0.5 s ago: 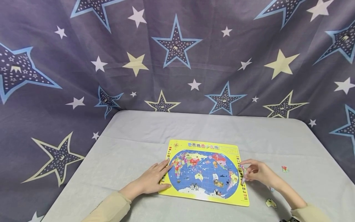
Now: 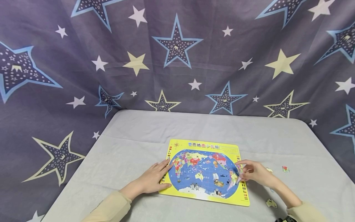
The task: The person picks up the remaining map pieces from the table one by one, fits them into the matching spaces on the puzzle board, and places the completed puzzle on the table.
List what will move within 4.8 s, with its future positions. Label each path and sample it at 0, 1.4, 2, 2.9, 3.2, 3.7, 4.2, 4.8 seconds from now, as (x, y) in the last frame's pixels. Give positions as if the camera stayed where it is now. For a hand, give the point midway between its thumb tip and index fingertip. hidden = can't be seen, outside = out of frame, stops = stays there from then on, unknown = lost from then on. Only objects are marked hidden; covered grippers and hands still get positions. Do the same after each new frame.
long pink-purple map piece: (239, 176) (233, 179) stops
right hand: (233, 169) (227, 176) (226, 177) (225, 178) (225, 178) (225, 178) (229, 177) (238, 177)

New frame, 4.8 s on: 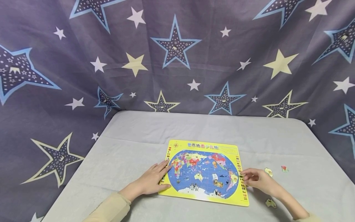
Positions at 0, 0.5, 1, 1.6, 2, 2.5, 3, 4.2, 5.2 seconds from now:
right hand: (238, 177) (245, 173) (251, 169) (258, 171) (260, 172) stops

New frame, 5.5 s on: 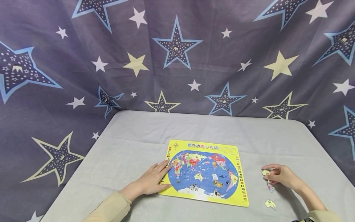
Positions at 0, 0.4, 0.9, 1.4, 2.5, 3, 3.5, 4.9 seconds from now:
pale yellow Brazil map piece: (266, 173) (263, 172) (255, 171) (248, 170) (238, 172) (236, 173) (235, 174) (234, 177)
right hand: (258, 171) (255, 170) (248, 169) (242, 167) (232, 170) (230, 171) (229, 173) (228, 175)

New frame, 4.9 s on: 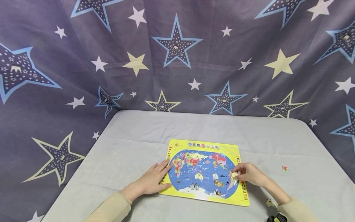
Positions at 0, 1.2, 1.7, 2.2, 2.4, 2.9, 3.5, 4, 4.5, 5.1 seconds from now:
right hand: (228, 175) (230, 176) (229, 177) (229, 176) (229, 177) (229, 176) (235, 175) (244, 175) (251, 175) (260, 178)

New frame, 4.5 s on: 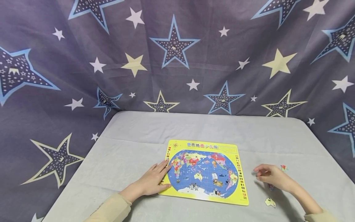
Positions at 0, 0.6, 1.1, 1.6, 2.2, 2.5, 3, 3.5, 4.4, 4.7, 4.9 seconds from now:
right hand: (250, 174) (259, 177) (263, 181) (264, 186) (264, 187) (264, 187) (264, 187) (264, 187) (261, 185) stops

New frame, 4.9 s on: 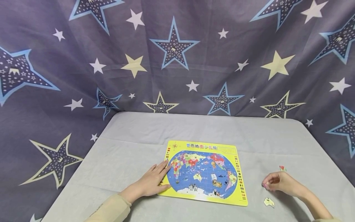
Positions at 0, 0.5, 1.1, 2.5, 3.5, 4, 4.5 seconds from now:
small pink map piece: (266, 185) (257, 183) (241, 176) (211, 173) (189, 172) (182, 173) (178, 175)
right hand: (259, 185) (251, 182) (235, 175) (206, 171) (185, 170) (178, 172) (175, 173)

